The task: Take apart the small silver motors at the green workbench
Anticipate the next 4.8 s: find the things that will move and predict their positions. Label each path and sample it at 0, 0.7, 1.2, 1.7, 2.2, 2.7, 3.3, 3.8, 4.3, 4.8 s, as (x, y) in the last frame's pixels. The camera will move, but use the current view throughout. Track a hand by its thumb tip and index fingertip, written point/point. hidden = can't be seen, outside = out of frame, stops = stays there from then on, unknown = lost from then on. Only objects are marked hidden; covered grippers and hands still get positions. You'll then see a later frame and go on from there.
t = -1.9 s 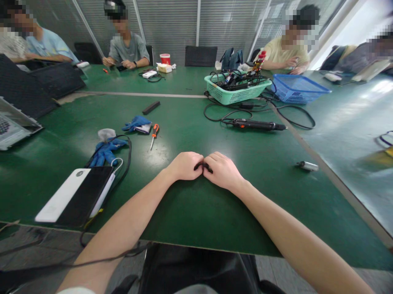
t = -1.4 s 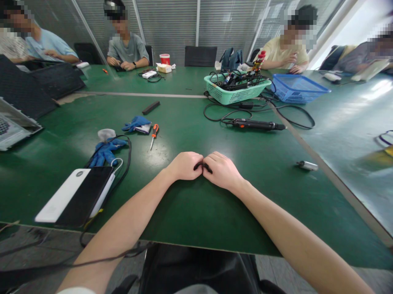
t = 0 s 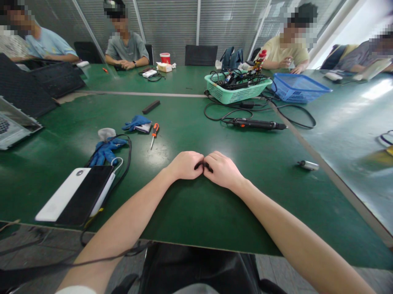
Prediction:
small silver cylindrical motor: (309, 165) (309, 165) (309, 165) (309, 165) (309, 165) (292, 162) (277, 159) (195, 161) (203, 163) (215, 156)
left hand: (201, 167)/(199, 167) (202, 167)/(200, 167) (202, 167)/(201, 167) (200, 166)/(200, 167) (200, 167)/(200, 168) (200, 167)/(199, 167) (199, 167)/(199, 167) (193, 156)/(197, 156) (199, 167)/(201, 163) (209, 162)/(209, 155)
right hand: (207, 167)/(206, 168) (207, 166)/(207, 169) (211, 165)/(211, 166) (249, 147)/(249, 147) (255, 148)/(256, 147) unknown

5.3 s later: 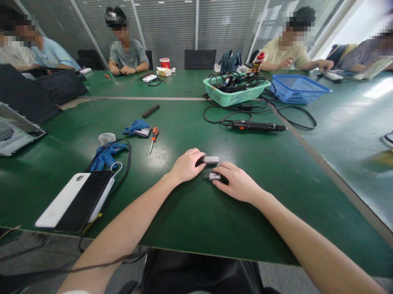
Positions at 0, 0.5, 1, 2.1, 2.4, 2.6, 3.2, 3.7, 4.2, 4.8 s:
left hand: (204, 164)/(206, 157) (204, 165)/(206, 155) (200, 163)/(204, 156) (201, 164)/(206, 159) (205, 171)/(205, 170) (207, 176)/(206, 173) stops

